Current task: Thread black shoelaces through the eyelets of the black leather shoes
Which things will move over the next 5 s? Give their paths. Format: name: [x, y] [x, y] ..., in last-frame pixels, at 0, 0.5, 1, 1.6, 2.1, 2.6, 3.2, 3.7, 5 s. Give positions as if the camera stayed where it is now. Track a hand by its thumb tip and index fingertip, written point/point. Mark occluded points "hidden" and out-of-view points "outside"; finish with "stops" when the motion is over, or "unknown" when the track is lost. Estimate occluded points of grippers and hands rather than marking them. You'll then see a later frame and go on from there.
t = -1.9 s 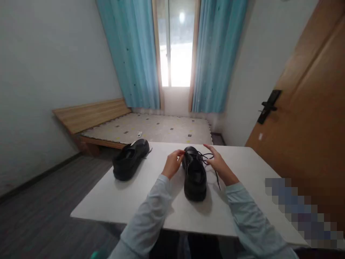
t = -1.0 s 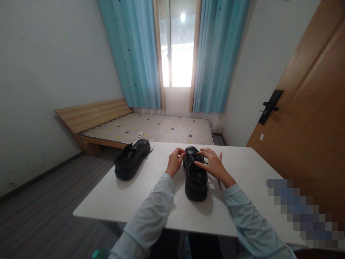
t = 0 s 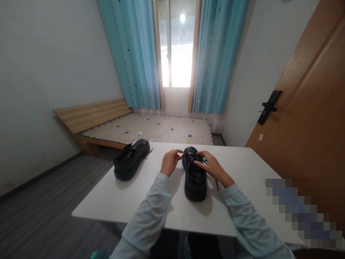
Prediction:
black shoelace: [184, 153] [179, 153] [177, 150] [180, 157] [179, 150] [176, 152] [170, 153] [180, 157] [174, 154]
left hand: [181, 157]/[184, 154] [175, 152]/[175, 152] [168, 145]/[169, 148] [181, 158]/[181, 159] [178, 149]/[179, 153] [171, 143]/[173, 148] [168, 142]/[167, 145] [182, 160]/[184, 158] [176, 156]/[175, 156]

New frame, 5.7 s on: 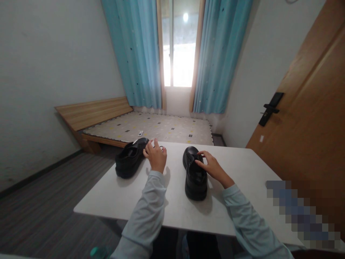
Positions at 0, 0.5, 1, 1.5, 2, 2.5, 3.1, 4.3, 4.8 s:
left hand: [163, 148]/[158, 139] [191, 158]/[194, 156] [201, 172]/[201, 175] [201, 170]/[200, 170] [201, 170]/[200, 171] [200, 166]/[201, 158] [196, 171]/[197, 164] [184, 184]/[189, 184] [195, 180]/[186, 187]
right hand: [196, 160]/[197, 155] [196, 160]/[196, 155] [202, 158]/[198, 155] [203, 158]/[199, 157] [204, 158]/[200, 158] [203, 157]/[199, 157] [202, 156]/[199, 158] stops

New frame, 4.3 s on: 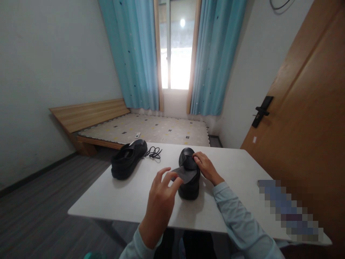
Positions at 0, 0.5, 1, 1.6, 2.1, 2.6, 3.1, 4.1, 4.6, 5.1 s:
black leather shoe: [189, 174] [189, 174] [189, 174] [189, 177] [189, 180] [193, 182] [188, 174] [188, 166] [190, 171] [185, 173]
gray insole: [184, 175] [185, 177] [179, 184] [167, 174] [178, 165] [184, 169] [157, 153] [152, 161] stops
left hand: [176, 182]/[181, 182] [186, 178]/[178, 185] [186, 170]/[179, 170] [170, 166]/[167, 167] [177, 162]/[173, 163] [183, 170]/[179, 167] [154, 155]/[152, 154] [200, 189]/[199, 173] [194, 194]/[195, 178] [186, 187]/[189, 170]
right hand: [195, 157]/[192, 159] [193, 158]/[191, 159] [194, 157]/[191, 159] [194, 158]/[192, 159] [196, 154]/[192, 158] [195, 154]/[194, 156] [195, 155]/[193, 156] [195, 156]/[193, 156] [197, 155]/[195, 156] [200, 153]/[198, 154]

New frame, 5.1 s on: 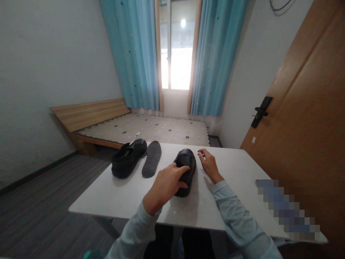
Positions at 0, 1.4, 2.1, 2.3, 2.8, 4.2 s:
black leather shoe: [185, 171] [150, 158] [150, 158] [150, 158] [151, 154] [183, 154]
left hand: [185, 185]/[189, 168] [175, 164]/[175, 160] [173, 170]/[175, 169] [173, 164]/[175, 164] [154, 167]/[154, 157] [189, 170]/[190, 168]
right hand: [199, 152]/[197, 153] [193, 161]/[192, 164] [193, 165]/[190, 167] [193, 166]/[190, 167] [192, 165]/[190, 167] [202, 151]/[198, 150]

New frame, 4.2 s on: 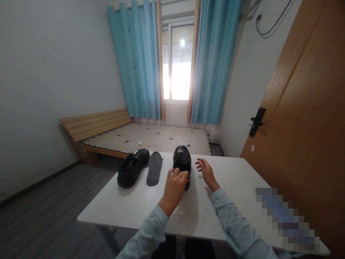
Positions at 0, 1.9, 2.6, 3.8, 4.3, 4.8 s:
black leather shoe: [182, 165] [190, 174] [189, 174] [195, 177] stops
black shoelace: [148, 163] [148, 163] [148, 163] [148, 163] [148, 163] [164, 169]
gray insole: [154, 168] hidden [156, 168] [181, 181] stops
right hand: [199, 161]/[197, 160] [196, 167]/[194, 158] [195, 168]/[194, 159] [204, 166]/[202, 161] [203, 164]/[202, 161] [203, 162]/[201, 160]

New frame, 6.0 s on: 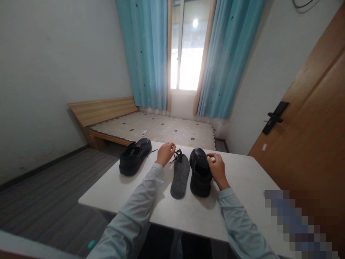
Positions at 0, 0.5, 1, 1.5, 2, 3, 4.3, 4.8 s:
black leather shoe: [200, 173] [200, 172] [200, 173] [200, 173] [207, 178] [196, 181] [191, 177] [191, 177]
gray insole: [180, 176] [181, 177] [183, 170] [177, 169] [196, 180] [178, 184] [202, 186] [197, 182]
left hand: [175, 148]/[176, 150] [180, 164]/[176, 163] [183, 162]/[180, 162] [182, 157]/[185, 148] [190, 165]/[192, 150] [195, 166]/[197, 166] [200, 166]/[201, 170] [198, 168]/[198, 169]
right hand: [208, 157]/[207, 156] [208, 157]/[207, 156] [207, 159]/[205, 156] [201, 167]/[202, 157] [199, 166]/[201, 159] [199, 159]/[199, 158] [200, 159]/[198, 156] [199, 161]/[195, 157]

